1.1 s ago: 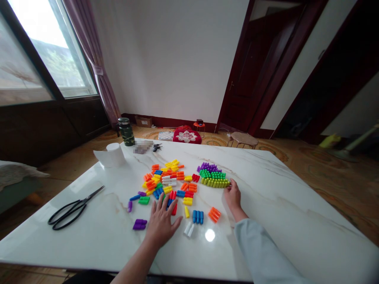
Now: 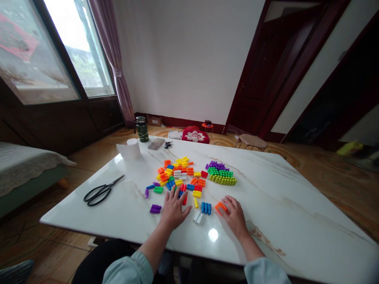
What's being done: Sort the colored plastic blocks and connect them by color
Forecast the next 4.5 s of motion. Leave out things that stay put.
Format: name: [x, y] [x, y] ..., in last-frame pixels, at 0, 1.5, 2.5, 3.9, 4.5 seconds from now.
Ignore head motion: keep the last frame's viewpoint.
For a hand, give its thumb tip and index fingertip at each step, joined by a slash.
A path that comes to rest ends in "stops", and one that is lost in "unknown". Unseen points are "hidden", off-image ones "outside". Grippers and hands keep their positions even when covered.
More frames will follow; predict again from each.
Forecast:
orange three-peg block: [221, 207] [217, 183] [214, 181] stops
red block: [185, 200] [185, 200] [185, 200] [187, 197] [192, 196]
left hand: [190, 206]/[188, 192] [189, 206]/[188, 192] [189, 206]/[185, 187] [181, 201]/[181, 194] [185, 202]/[188, 190]
right hand: [221, 206]/[222, 201] [220, 185]/[220, 183] [220, 183]/[221, 182] [186, 201]/[186, 196] [191, 198]/[193, 204]

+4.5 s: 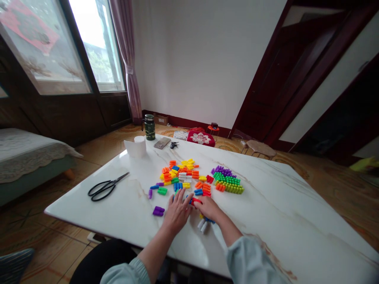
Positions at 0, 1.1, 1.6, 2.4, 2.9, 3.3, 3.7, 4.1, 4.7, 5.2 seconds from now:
orange block: [207, 188] [206, 189] [218, 194] [227, 194] [229, 190] stops
orange block: hidden hidden hidden hidden hidden hidden hidden hidden [193, 174] [243, 197]
right hand: [195, 203]/[197, 210] [205, 195]/[203, 184] [214, 196]/[215, 193] [230, 196]/[232, 194] [232, 194]/[233, 192] [234, 194]/[236, 191] [210, 188]/[205, 185] [202, 182]/[194, 179] [195, 175]/[192, 172] [245, 199]/[245, 196]

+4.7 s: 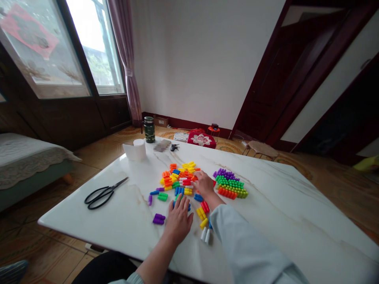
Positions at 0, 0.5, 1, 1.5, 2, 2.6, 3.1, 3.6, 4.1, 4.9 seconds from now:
orange block: [195, 178] [247, 202] [241, 198] stops
left hand: [191, 213]/[190, 201] [190, 212]/[190, 201] [190, 212]/[190, 201] [190, 212]/[189, 200] [187, 214]/[192, 206] [191, 171]/[191, 159] [191, 174]/[194, 163] [193, 173]/[196, 168] [174, 179]/[180, 172] [178, 176]/[184, 170]
right hand: [197, 179]/[193, 176] [250, 204]/[249, 201] [244, 201]/[245, 197] [244, 204]/[244, 202] [221, 209]/[219, 210] [223, 211]/[218, 210] [224, 213]/[218, 210] [222, 210]/[218, 209] stops

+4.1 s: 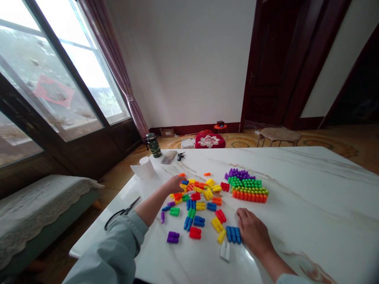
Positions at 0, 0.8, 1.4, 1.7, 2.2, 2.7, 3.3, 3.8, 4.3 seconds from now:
small blue block: hidden hidden hidden [223, 207] [223, 207] [223, 207] [221, 202] [244, 201] [240, 200]
left hand: [183, 191]/[188, 182] [187, 187]/[192, 179] [204, 191]/[206, 181] [197, 220]/[197, 204] [199, 231]/[200, 209] [192, 209]/[190, 199] [195, 204]/[195, 201] [202, 203]/[202, 200] [201, 205]/[202, 205]
right hand: [241, 217]/[237, 218] [241, 216]/[237, 218] [241, 216]/[238, 217] [241, 217]/[238, 217] [241, 216]/[238, 216] [227, 205]/[228, 205] [220, 206]/[219, 200] [246, 203]/[243, 200] [242, 201]/[241, 198]

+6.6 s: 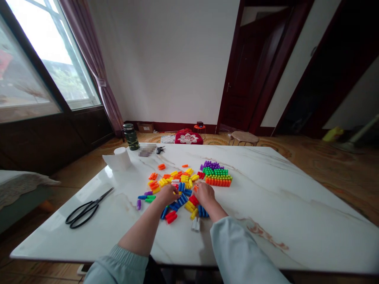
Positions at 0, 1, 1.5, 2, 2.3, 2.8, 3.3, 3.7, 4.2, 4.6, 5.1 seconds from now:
small orange block: [196, 188] [236, 184] stops
orange block: hidden hidden hidden [160, 185] [163, 175] [193, 180] [196, 179] [209, 185] stops
left hand: [178, 196]/[179, 196] [179, 195]/[179, 196] [171, 182]/[173, 182] [158, 192]/[162, 183] [169, 176]/[168, 174] [194, 175]/[196, 180] [198, 179]/[197, 180] [194, 179]/[192, 176] [194, 182]/[192, 182] [182, 181]/[183, 180] [159, 178]/[159, 172]
right hand: [195, 189]/[196, 186] [238, 186]/[237, 183] [239, 185]/[238, 179] [218, 180]/[214, 177] [206, 184]/[203, 181] [193, 183]/[193, 181] [196, 181]/[197, 177] [208, 185]/[211, 183] [209, 185]/[213, 184] [206, 186]/[205, 188] [196, 186]/[195, 189]

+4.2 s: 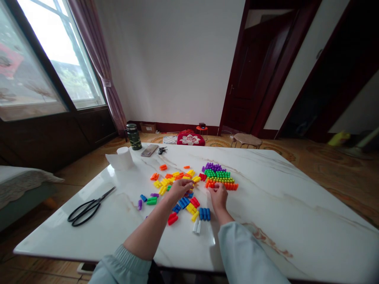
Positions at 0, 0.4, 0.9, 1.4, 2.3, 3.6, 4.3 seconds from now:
orange block: hidden hidden hidden [180, 173] [204, 184] [220, 189] [218, 187]
left hand: [196, 184]/[194, 184] [183, 183]/[185, 181] [161, 179]/[161, 172] [183, 175]/[184, 170] [208, 184]/[209, 183] [193, 191]/[196, 181] [191, 191]/[194, 187]
right hand: [210, 187]/[214, 186] [207, 189]/[207, 191] [198, 188]/[196, 191] [191, 189]/[192, 187] [204, 183]/[208, 184] [220, 190]/[221, 189] [220, 188]/[221, 187]

